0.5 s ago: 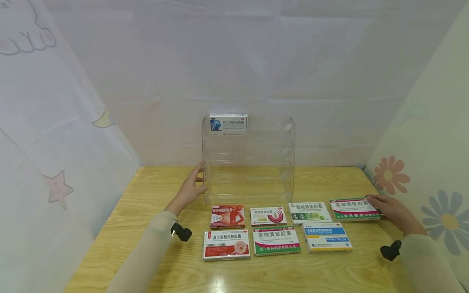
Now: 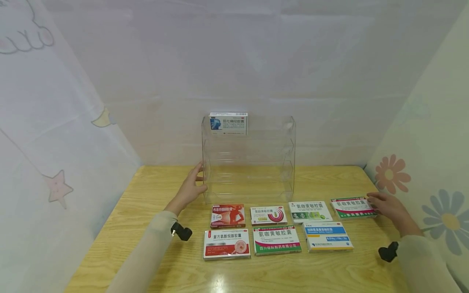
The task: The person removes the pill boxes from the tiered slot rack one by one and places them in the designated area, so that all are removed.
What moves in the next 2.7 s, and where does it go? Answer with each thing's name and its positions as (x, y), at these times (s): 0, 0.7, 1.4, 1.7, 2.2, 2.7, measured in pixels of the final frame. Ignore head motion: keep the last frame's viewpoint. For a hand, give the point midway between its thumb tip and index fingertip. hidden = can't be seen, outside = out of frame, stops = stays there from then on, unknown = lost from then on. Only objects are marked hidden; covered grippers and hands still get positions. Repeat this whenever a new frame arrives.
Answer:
right hand: (364, 195) (335, 173) (300, 150) (287, 142) (270, 130) (258, 118)

